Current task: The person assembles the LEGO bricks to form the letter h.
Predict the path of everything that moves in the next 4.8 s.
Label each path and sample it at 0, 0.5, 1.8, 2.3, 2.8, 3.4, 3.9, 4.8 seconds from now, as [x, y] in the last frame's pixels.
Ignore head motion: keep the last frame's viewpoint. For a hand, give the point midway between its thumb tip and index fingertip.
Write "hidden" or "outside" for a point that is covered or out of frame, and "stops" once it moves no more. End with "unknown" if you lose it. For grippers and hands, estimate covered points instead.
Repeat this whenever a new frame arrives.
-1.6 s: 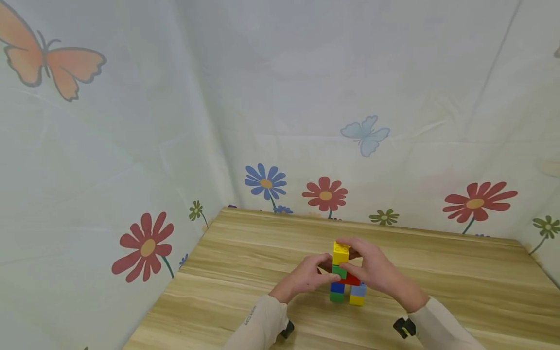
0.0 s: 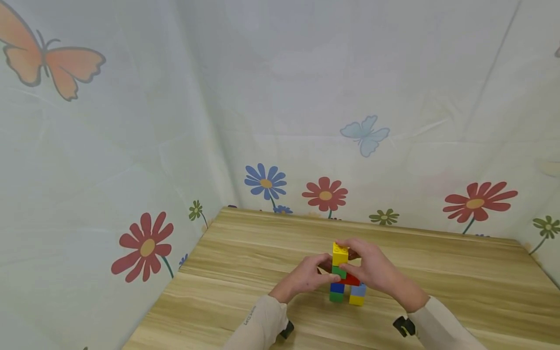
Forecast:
right hand: [331, 254] [331, 255] [330, 257] [331, 254] [347, 267] [350, 275] [353, 271] [350, 268]

